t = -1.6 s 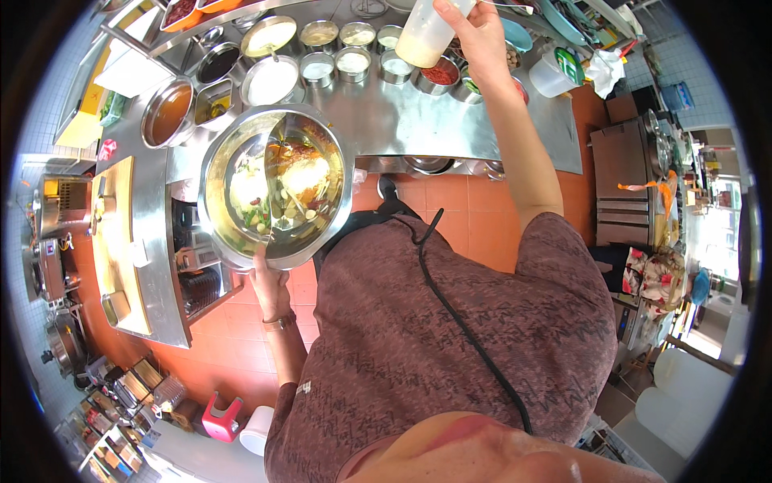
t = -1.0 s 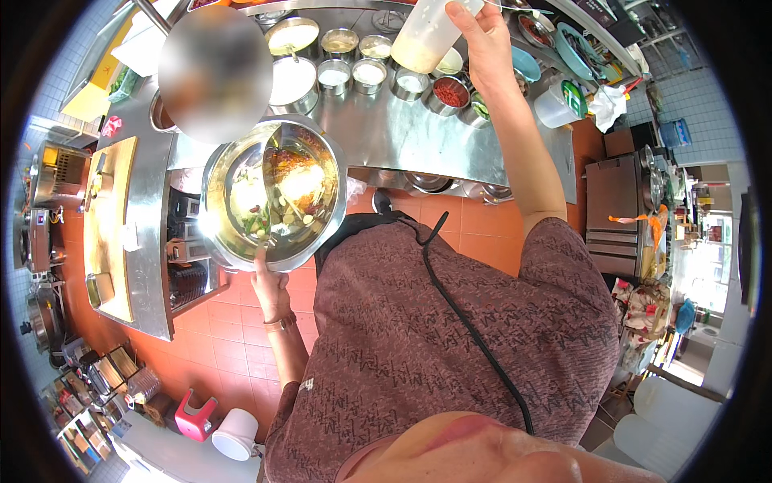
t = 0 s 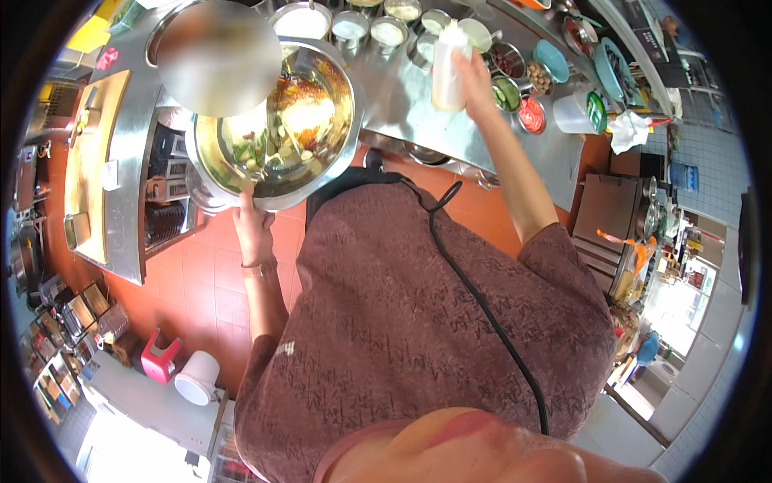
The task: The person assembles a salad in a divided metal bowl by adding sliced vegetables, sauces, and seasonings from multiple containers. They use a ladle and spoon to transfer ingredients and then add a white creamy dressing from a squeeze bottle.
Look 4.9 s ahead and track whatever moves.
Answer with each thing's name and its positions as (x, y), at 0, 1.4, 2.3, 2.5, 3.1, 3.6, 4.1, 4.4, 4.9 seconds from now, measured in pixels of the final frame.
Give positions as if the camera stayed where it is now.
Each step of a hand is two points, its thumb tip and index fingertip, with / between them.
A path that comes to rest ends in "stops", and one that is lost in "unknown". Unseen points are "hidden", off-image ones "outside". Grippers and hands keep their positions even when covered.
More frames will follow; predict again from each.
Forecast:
divided metal bowl with seasonings: (275, 124) (278, 141) (277, 145) (276, 145) (278, 142) stops
translucent squeeze bottle: (451, 69) (339, 97) (328, 97) (326, 97) (334, 94) (332, 95) (344, 98) (335, 95) (332, 95)
left hand: (249, 191)/(258, 194) (261, 182)/(272, 188) (261, 184)/(271, 193) (261, 184)/(271, 193) (261, 182)/(272, 188) (262, 182)/(273, 188) (262, 182)/(274, 187) stops
right hand: (452, 60)/(446, 53) (367, 96)/(332, 75) (350, 94)/(321, 78) (347, 92)/(321, 76) (356, 89)/(326, 73) (348, 91)/(327, 75) (364, 93)/(332, 75) (357, 86)/(327, 73) (351, 88)/(324, 74)

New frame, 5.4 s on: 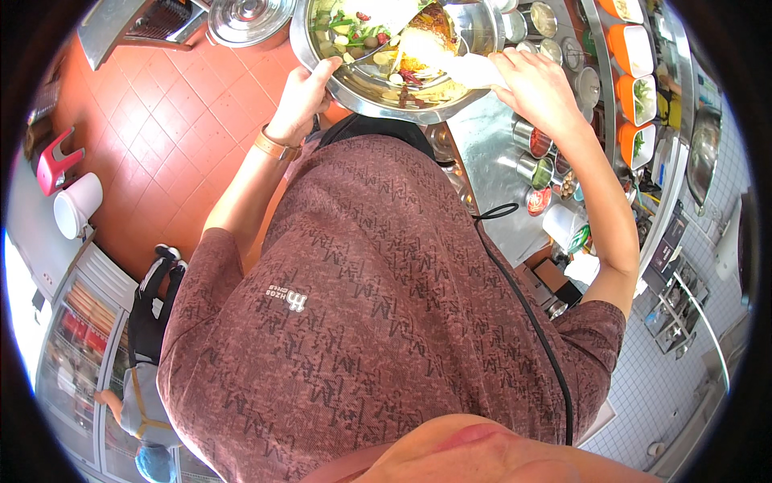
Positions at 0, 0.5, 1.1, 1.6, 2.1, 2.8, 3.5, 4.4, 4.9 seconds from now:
divided metal bowl with seasonings: (396, 41) (398, 42) (398, 44) (400, 45) (400, 45) (350, 35) (219, 77) (223, 94) (220, 91)
translucent squeeze bottle: (482, 72) (486, 72) (487, 74) (489, 76) (491, 79) (507, 119) (516, 196) stops
round steel pot lid: (250, 14) (250, 14) (250, 14) (250, 14) (250, 14) (250, 14) (250, 14) (281, 1) outside
left hand: (337, 59)/(341, 71) (339, 58)/(343, 71) (338, 61)/(343, 73) (339, 61)/(343, 74) (338, 59)/(342, 71) (288, 81)/(289, 82) (218, 139)/(227, 137) (217, 142)/(222, 143) (216, 138)/(221, 137)
right hand: (500, 87)/(501, 59) (502, 85)/(505, 57) (503, 89)/(507, 62) (504, 93)/(508, 62) (505, 98)/(513, 65) (500, 123)/(518, 117) (476, 159)/(473, 163) (273, 12)/outside outside

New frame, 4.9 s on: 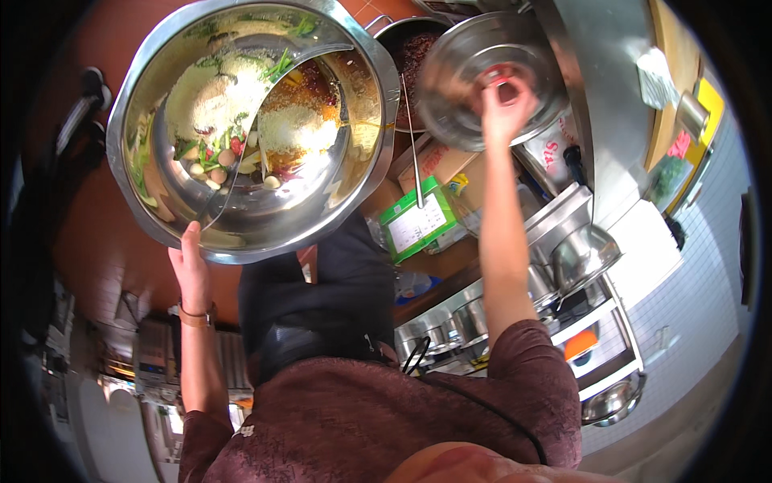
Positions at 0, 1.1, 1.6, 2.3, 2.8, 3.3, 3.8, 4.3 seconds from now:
divided metal bowl with seasonings: (253, 127) (241, 116) (249, 111) (249, 113) (248, 114) (251, 119) (252, 123) (246, 118)
long-handled metal ladle: (411, 139) (395, 127) (431, 134) (404, 146) (400, 137) (394, 139) (396, 139) (390, 133)
left hand: (190, 222)/(194, 215) (176, 221)/(178, 205) (169, 199)/(174, 203) (174, 198)/(182, 197) (174, 199)/(180, 200) (177, 202)/(183, 198) (179, 198)/(184, 210) (175, 193)/(180, 202)
right hand: (489, 84)/(511, 78) (394, 172)/(401, 171) (418, 196)/(421, 199) (394, 197)/(397, 192) (390, 194)/(390, 187) (393, 198)/(399, 187) (389, 183)/(385, 186) (385, 182)/(384, 187)

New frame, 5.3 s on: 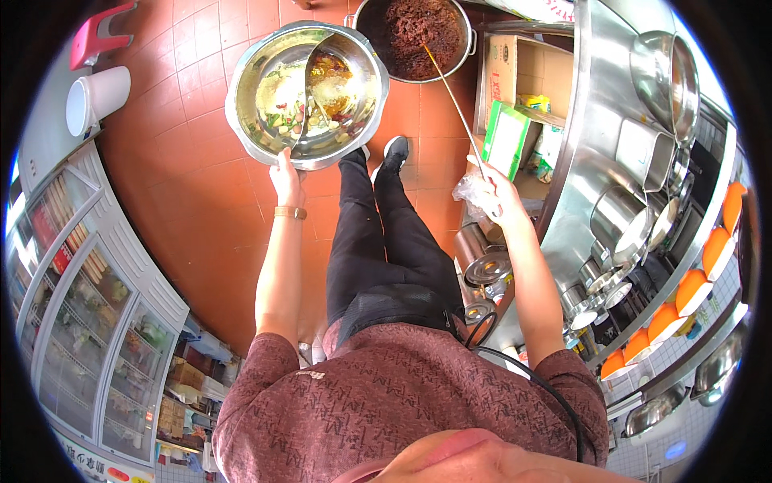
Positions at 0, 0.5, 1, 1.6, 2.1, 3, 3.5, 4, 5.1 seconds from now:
divided metal bowl with seasonings: (308, 94) (307, 95) (308, 83) (310, 65) (295, 85) (291, 97) (303, 80) (295, 97) hidden
long-handled metal ladle: (457, 109) (467, 119) (422, 145) (432, 144) (447, 104) (437, 107) (413, 142) (458, 100) (451, 89)
left hand: (285, 149)/(291, 153) (290, 143)/(297, 145) (297, 129)/(307, 130) (301, 115)/(311, 117) (291, 130)/(301, 133) (284, 144)/(292, 150) (296, 127)/(304, 131) (280, 152)/(289, 155) unknown
right hand: (486, 166)/(470, 157) (499, 194)/(482, 187) (464, 256)/(470, 235) (468, 251)/(468, 234) (462, 173)/(458, 165) (463, 160)/(448, 153) (455, 240)/(461, 223) (466, 190)/(465, 177) (477, 157)/(480, 155)

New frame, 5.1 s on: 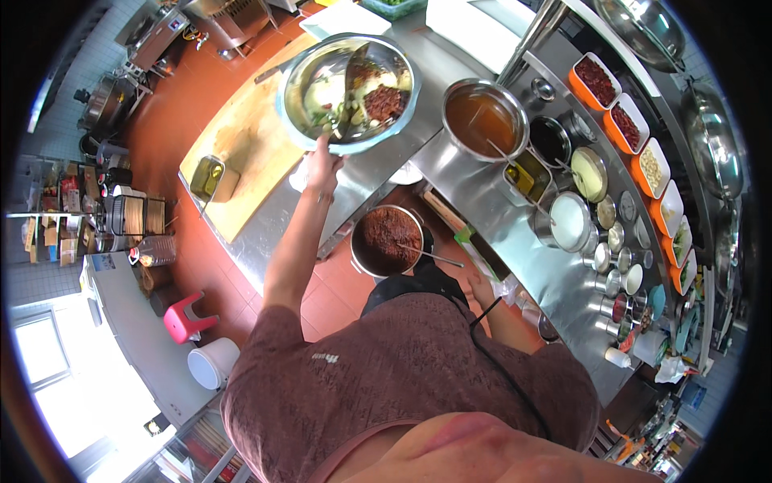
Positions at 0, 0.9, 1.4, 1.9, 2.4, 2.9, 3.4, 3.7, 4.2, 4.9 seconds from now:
divided metal bowl with seasonings: (347, 93) (429, 63) (420, 56) stops
shiny divided steel bowl: (714, 142) (714, 142) (714, 142) (714, 142) (714, 142) (714, 142) (714, 142) (731, 269) (706, 350) (573, 312)
left hand: (327, 135)/(332, 140) (397, 85)/(401, 100) (365, 181)/(384, 190) (363, 244)/(371, 247) (434, 269)/(433, 270) (447, 299)/(442, 295) (477, 279)/(471, 277) (481, 278)/(474, 277) (497, 290)/(489, 285) (562, 364)/(558, 351)
right hand: (468, 277)/(472, 271) (475, 292)/(475, 293) (467, 309)/(463, 311) (583, 389)/(577, 384) (641, 400)/(645, 389) (658, 444)/(667, 430) (726, 319)/(715, 301) (727, 288)/(719, 275) (692, 366)/(691, 359) (589, 375)/(585, 366)

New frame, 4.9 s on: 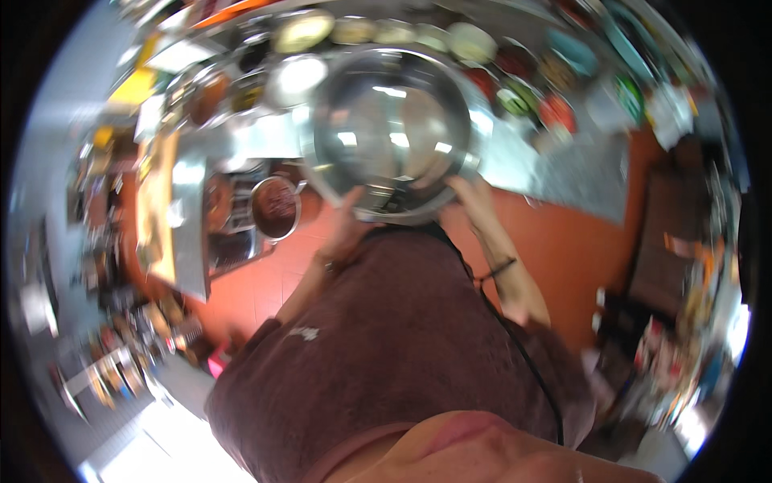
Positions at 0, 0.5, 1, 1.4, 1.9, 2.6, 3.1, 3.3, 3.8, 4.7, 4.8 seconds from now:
shiny divided steel bowl: (392, 133) (349, 116) (354, 122) (404, 121) (429, 111) (404, 124) (405, 99) (395, 115) (397, 134) (445, 120) (448, 120)
tomato slice: hidden hidden hidden hidden (519, 68) (411, 157) (384, 123) (372, 132) (379, 152) (412, 129) (417, 127)
cucumber slices: hidden hidden hidden hidden hidden hidden hidden hidden (500, 108) (428, 132) (434, 135)
left hand: (367, 192)/(371, 182) (329, 175)/(351, 172) (349, 177)/(359, 174) (392, 169)/(409, 172) (406, 156)/(415, 168) (339, 70)/(333, 87) (400, 160)/(406, 153) (392, 172)/(397, 170) (393, 192)/(401, 191) (420, 169)/(421, 168) (422, 169)/(423, 169)
right hand: (452, 178)/(450, 172) (393, 162)/(394, 153) (559, 99)/(564, 96) (560, 116)/(561, 107) (539, 68)/(527, 66) (458, 78)/(456, 61) (463, 107)/(468, 96) (501, 98)/(494, 105) (510, 109)/(503, 106) (526, 60)/(523, 54) (541, 63)/(540, 57)

